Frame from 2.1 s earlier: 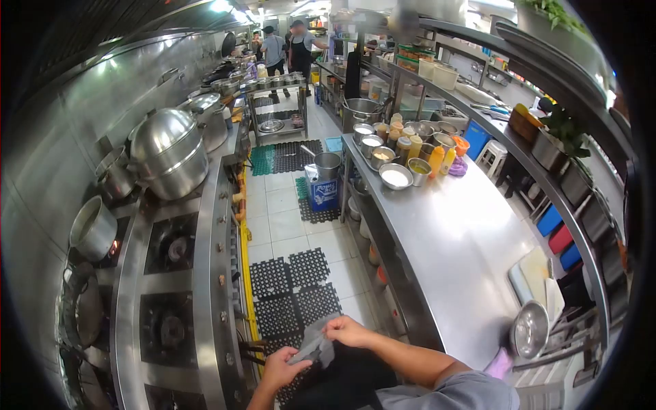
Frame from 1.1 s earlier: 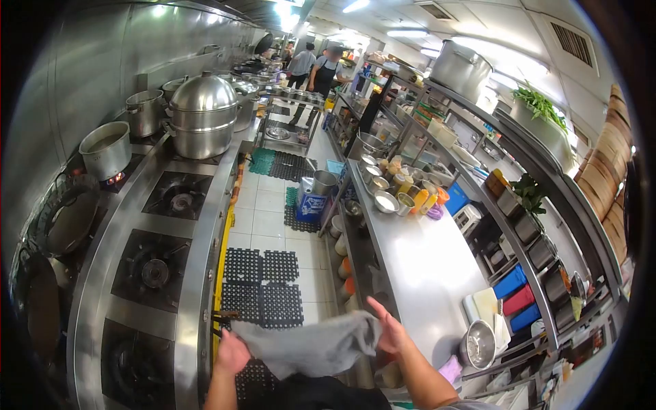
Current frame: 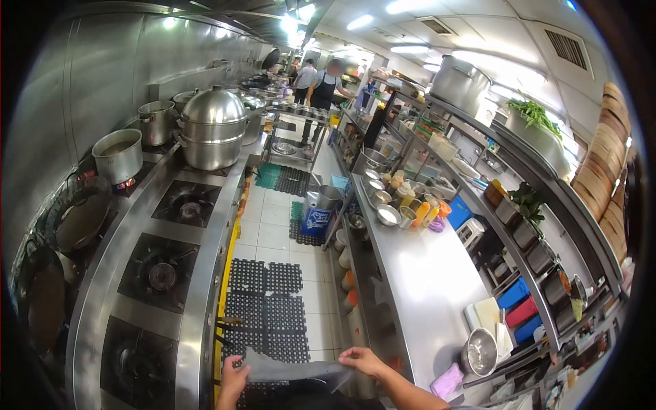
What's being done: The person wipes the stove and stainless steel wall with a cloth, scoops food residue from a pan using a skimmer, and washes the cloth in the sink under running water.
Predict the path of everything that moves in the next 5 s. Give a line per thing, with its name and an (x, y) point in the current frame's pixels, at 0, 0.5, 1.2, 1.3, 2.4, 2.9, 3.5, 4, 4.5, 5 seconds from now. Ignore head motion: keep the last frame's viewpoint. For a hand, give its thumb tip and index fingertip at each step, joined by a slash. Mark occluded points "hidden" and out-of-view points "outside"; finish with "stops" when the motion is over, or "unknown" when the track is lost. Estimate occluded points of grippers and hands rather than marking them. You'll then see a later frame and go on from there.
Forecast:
gray cloth: (295, 371) (296, 379) (298, 353) (291, 357) outside hidden hidden hidden hidden hidden
left hand: (248, 365)/(248, 365) (267, 389)/(257, 380) (223, 344)/(227, 325) (230, 349)/(230, 330) outside unknown
right hand: (340, 361)/(342, 357) (336, 376)/(337, 366) (363, 330)/(349, 335) (350, 341)/(339, 342) outside unknown

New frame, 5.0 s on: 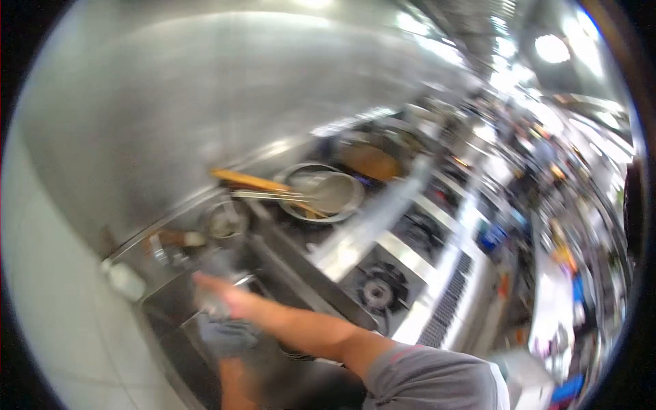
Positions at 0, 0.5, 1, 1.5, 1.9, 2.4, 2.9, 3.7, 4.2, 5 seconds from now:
gray cloth: (228, 334) (257, 316) (227, 334) (215, 384) (226, 375) (218, 348) (222, 334) (203, 360) (205, 375) (217, 377)
soapy gray sponge: (210, 297) (215, 312) (219, 263) (217, 222) (226, 225) (204, 280) (213, 300) (217, 224) (217, 224) hidden
curved chrome faucet: (157, 247) (157, 247) (157, 247) (157, 247) (157, 247) (157, 247) (157, 247) (168, 248) (169, 221) (173, 215)
left hand: (212, 310)/(220, 309) (223, 297)/(236, 290) (199, 324)/(214, 310) (196, 376)/(202, 369) (210, 365)/(218, 358) (204, 331)/(213, 330) (203, 322)/(210, 313) (189, 347)/(195, 339) (189, 362)/(196, 354) (200, 364)/(211, 357)
right hand: (202, 273)/(195, 288) (199, 294)/(212, 302) (214, 249)/(210, 254) (215, 220)/(219, 206) (228, 227)/(228, 226) (202, 265)/(193, 268) (193, 277)/(200, 286) (162, 257)/(173, 270) (184, 219)/(187, 211) (202, 226)/(204, 224)

